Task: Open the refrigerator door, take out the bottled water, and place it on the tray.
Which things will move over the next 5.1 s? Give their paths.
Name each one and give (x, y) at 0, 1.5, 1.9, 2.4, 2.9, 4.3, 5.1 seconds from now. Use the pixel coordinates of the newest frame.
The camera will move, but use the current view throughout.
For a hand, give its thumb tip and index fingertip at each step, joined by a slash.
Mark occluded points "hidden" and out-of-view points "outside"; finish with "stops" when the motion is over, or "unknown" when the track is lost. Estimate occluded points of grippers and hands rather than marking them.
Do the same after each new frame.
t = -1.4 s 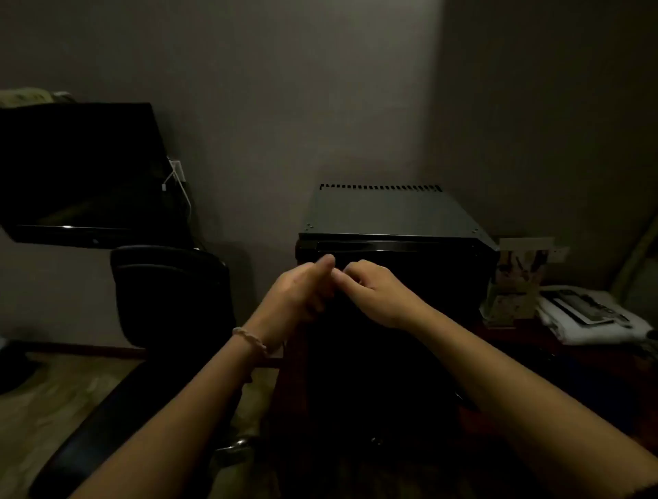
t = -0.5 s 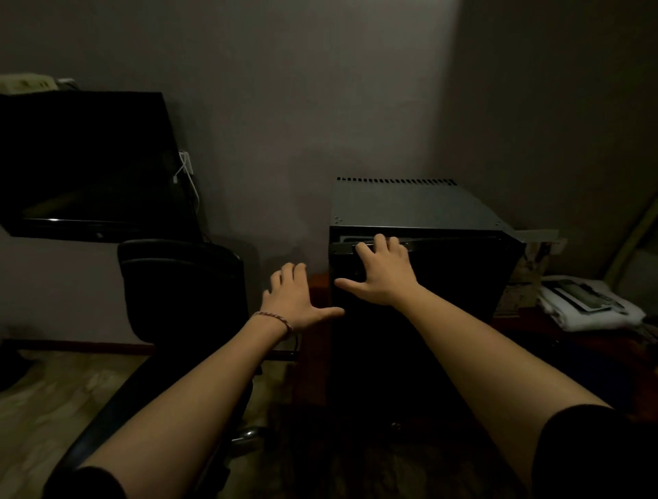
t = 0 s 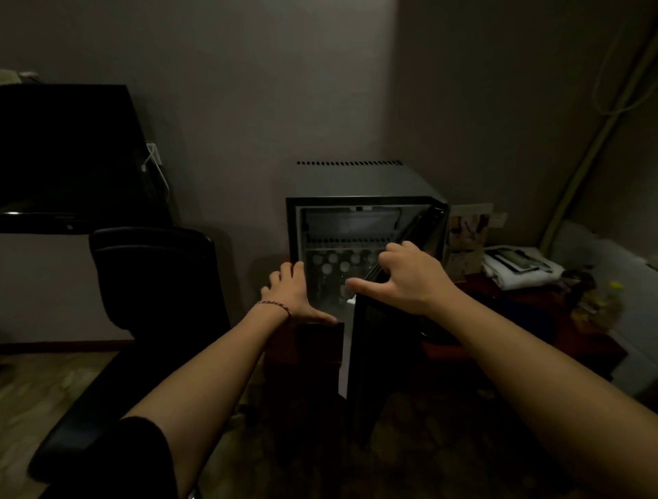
black mini fridge door: (382, 324) (513, 327) stops
clear water bottle, white cap: hidden (324, 277) (324, 277) (322, 284) (347, 327) (632, 430) (526, 311)
clear water bottle, white cap: hidden (344, 282) (344, 282) (349, 286) (376, 329) outside (545, 306)
left hand: (338, 324)/(303, 264) (340, 303)/(321, 272) (346, 280)/(336, 258) (331, 283)/(328, 274) (362, 312)/(357, 299) outside/(646, 385) (538, 298)/(527, 288)
right hand: (349, 281)/(390, 282) (346, 297)/(352, 271) (342, 282)/(339, 262) (343, 281)/(337, 269) (371, 313)/(371, 299) outside (559, 292)/(545, 279)

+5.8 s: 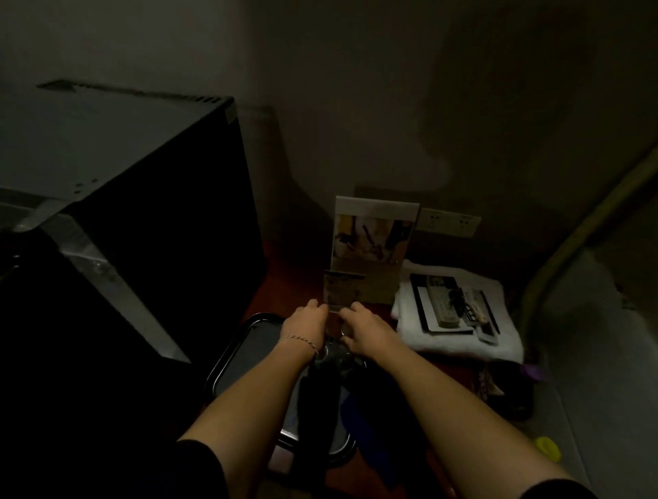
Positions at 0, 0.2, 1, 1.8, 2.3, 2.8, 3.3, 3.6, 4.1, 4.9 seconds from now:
clear water bottle, white cap: hidden hidden hidden hidden hidden hidden (59, 271) (59, 271) (62, 269) outside
clear water bottle, white cap: hidden hidden hidden hidden hidden hidden (99, 278) (99, 278) (110, 279) outside
left hand: (322, 330)/(324, 314) (325, 324)/(328, 309) (310, 429)/(297, 377) outside outside outside outside/(2, 290) (58, 280)/(79, 253) (80, 266)/(97, 251) outside
right hand: (345, 337)/(340, 317) (344, 332)/(340, 313) (330, 419)/(341, 365) unknown

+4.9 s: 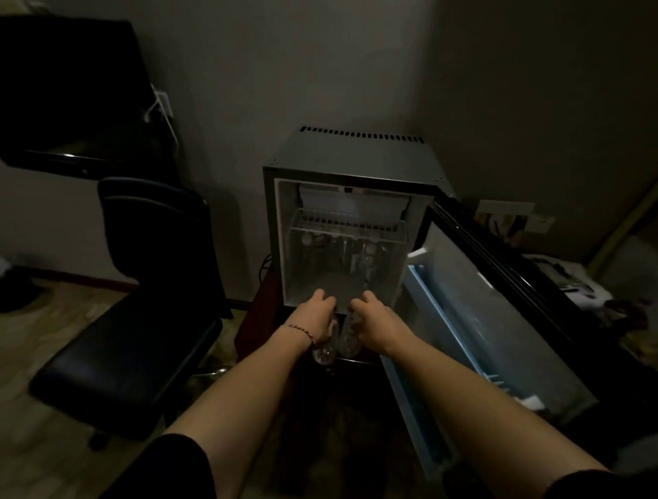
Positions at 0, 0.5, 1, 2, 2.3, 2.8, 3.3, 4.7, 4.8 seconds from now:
clear water bottle, white cap: (326, 337) (377, 455) outside (593, 368) (556, 326) (519, 301) (527, 299) outside outside
clear water bottle, white cap: (352, 331) (414, 464) outside (629, 368) (576, 320) (536, 302) (544, 298) outside outside
left hand: (334, 321)/(332, 309) (394, 422)/(393, 403) outside (579, 356)/(575, 343) (534, 308)/(530, 301) (504, 297)/(500, 289) (511, 298)/(505, 285) outside outside
right hand: (354, 327)/(354, 315) (414, 442)/(409, 415) outside (613, 353)/(603, 336) (559, 311)/(548, 298) (522, 304)/(514, 296) (529, 301)/(517, 288) outside outside

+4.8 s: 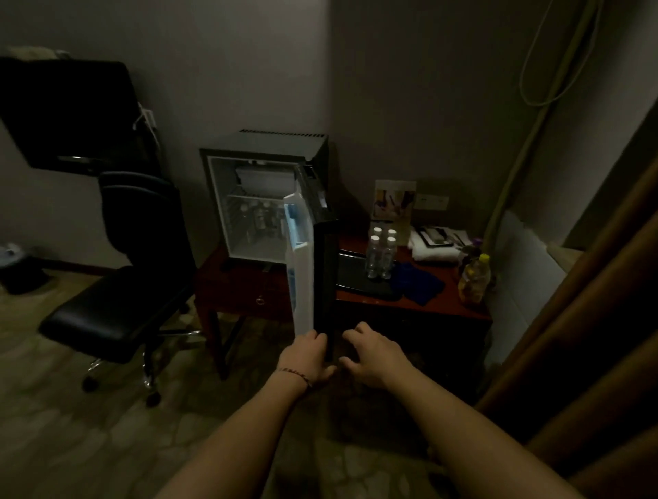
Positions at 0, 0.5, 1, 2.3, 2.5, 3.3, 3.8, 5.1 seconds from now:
clear water bottle, white cap: hidden hidden (225, 198) (243, 204) (244, 209) (227, 235) (229, 284) (408, 322)
clear water bottle, white cap: hidden hidden (262, 206) (285, 220) (282, 218) (255, 231) (259, 273) (442, 322)
left hand: (337, 366)/(329, 341) (243, 318)/(236, 298) (230, 261)/(225, 249) (265, 212)/(265, 208) (255, 219)/(258, 218) (241, 230)/(240, 226) (249, 272)/(251, 266) (421, 307)/(422, 304)
right hand: (341, 357)/(341, 332) (249, 309)/(251, 291) (241, 254)/(248, 246) (282, 222)/(287, 220) (277, 219)/(282, 215) (256, 225)/(257, 220) (262, 260)/(266, 256) (441, 301)/(442, 294)

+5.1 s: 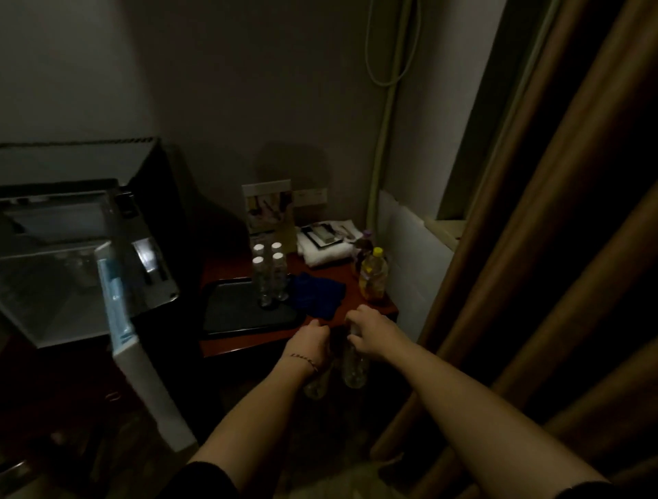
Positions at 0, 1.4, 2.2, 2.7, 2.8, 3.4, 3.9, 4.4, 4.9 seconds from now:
clear water bottle, white cap: (318, 370) (265, 302) (267, 298) (266, 295) (266, 295) (266, 295) (266, 295) hidden hidden
clear water bottle, white cap: (356, 358) (283, 292) stops
left hand: (328, 347)/(327, 340) (270, 274)/(266, 269) (268, 272)/(255, 265) (275, 292)/(254, 278) (284, 305)/(264, 292) (270, 399)/(246, 376) outside outside outside
right hand: (348, 335)/(347, 324) (279, 270)/(273, 267) (276, 268)/(271, 262) (282, 278)/(276, 263) (285, 288)/(280, 273) (268, 391)/(259, 357) outside outside outside/(18, 343)

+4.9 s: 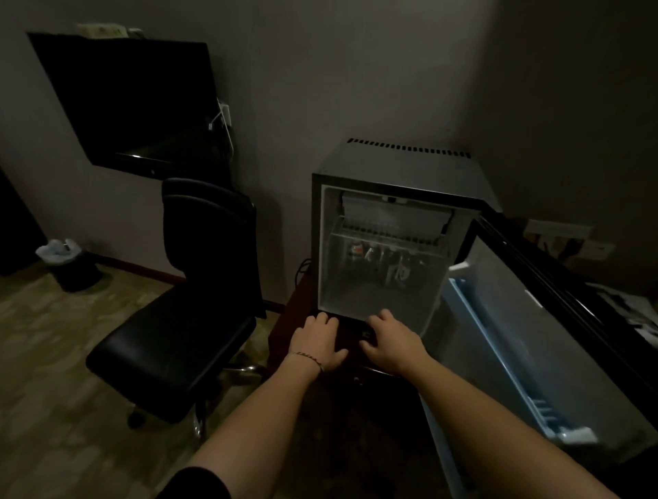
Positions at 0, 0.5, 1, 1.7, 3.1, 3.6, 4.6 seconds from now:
clear water bottle, white cap: (356, 259) (356, 259) (356, 260) (355, 262) (396, 447) outside (607, 432)
clear water bottle, white cap: (374, 263) (374, 263) (379, 265) (375, 265) (434, 480) outside outside
left hand: (348, 351)/(336, 321) (357, 284)/(352, 269) (363, 263)/(365, 257) (358, 262)/(358, 254) (418, 442)/(422, 432) outside outside/(654, 414)
right hand: (359, 341)/(367, 328) (361, 290)/(368, 281) (362, 261)/(368, 254) (357, 254)/(360, 246) (444, 467)/(433, 441) outside outside

